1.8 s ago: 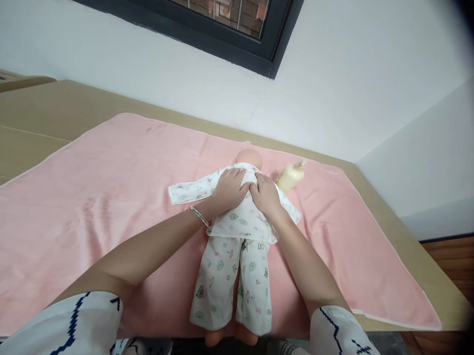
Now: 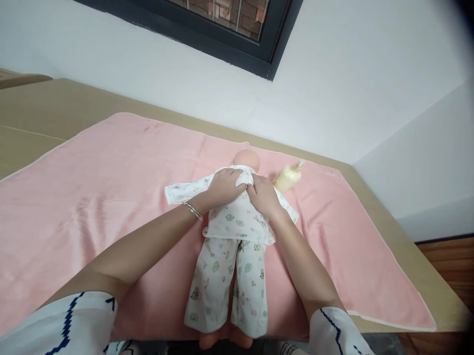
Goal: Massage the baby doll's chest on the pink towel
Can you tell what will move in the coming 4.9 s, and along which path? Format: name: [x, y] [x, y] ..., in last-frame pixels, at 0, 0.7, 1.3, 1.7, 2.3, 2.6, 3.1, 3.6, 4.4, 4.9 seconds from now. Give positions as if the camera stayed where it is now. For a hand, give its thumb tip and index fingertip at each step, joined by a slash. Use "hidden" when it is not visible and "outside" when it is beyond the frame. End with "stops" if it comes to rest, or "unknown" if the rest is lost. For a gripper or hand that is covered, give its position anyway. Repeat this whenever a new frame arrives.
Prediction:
left hand: [244, 183]/[242, 175] [242, 182]/[240, 180] [243, 182]/[240, 183] [242, 186]/[244, 186] [242, 183]/[244, 179] [242, 183]/[244, 178] [242, 183]/[244, 178] [242, 183]/[243, 178] [241, 183]/[243, 175] [243, 184]/[242, 180]

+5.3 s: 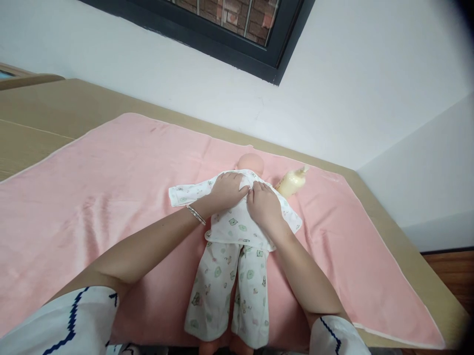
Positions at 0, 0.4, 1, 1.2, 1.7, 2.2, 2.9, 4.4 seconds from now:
left hand: [246, 186]/[243, 185] [245, 188]/[246, 185] [247, 192]/[247, 190] [245, 184]/[241, 184] [245, 188]/[248, 182] [244, 188]/[243, 174] [242, 187]/[242, 176] [288, 163]/[300, 174]
right hand: [251, 189]/[250, 188] [253, 184]/[253, 185] [256, 185]/[253, 185] [251, 189]/[249, 191] [255, 183]/[255, 186] [255, 187]/[252, 172] [252, 186]/[252, 173] [305, 181]/[297, 163]

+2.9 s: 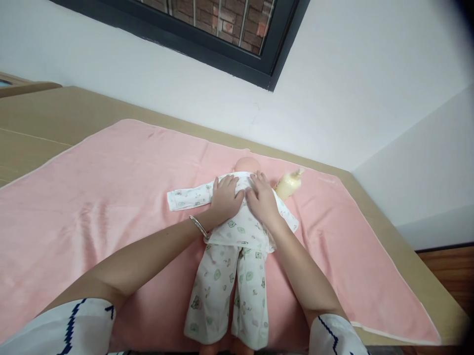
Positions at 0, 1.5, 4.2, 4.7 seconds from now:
left hand: [240, 190]/[240, 179] [284, 166]/[296, 176] [244, 174]/[246, 162] [238, 180]/[243, 174]
right hand: [249, 189]/[249, 175] [300, 182]/[293, 166] [247, 213]/[249, 181] [249, 188]/[248, 178]

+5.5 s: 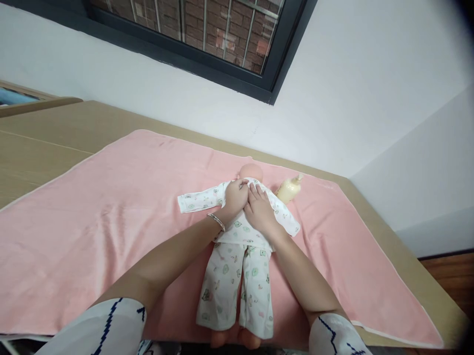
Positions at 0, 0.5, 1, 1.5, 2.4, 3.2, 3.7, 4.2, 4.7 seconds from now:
left hand: [244, 186]/[250, 183] [245, 186]/[249, 185] [250, 191]/[249, 185] [250, 190]/[245, 184] [249, 193]/[244, 183] [250, 198]/[246, 188] [250, 191]/[245, 186] stops
right hand: [246, 198]/[247, 186] [247, 201]/[249, 188] [254, 191]/[255, 184] stops

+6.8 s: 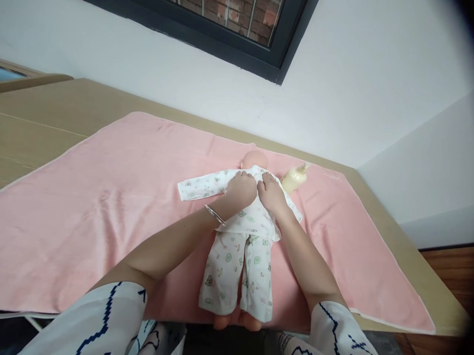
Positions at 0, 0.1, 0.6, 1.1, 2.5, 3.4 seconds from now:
right hand: [261, 181]/[257, 178] [259, 184]/[257, 177] [258, 182]/[260, 171] [257, 182]/[259, 171] [256, 181]/[256, 170] [305, 177]/[295, 166]

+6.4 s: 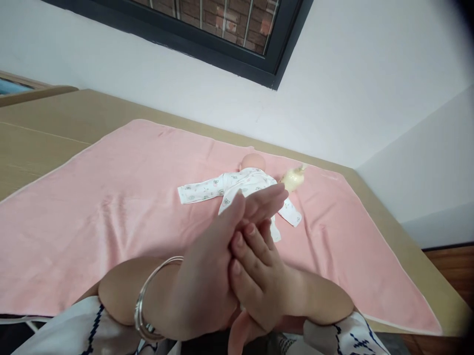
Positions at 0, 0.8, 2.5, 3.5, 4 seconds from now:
right hand: outside/[236, 265] [246, 192]/[238, 180] [255, 182]/[257, 174] [256, 185]/[252, 185] [256, 183]/[257, 174]

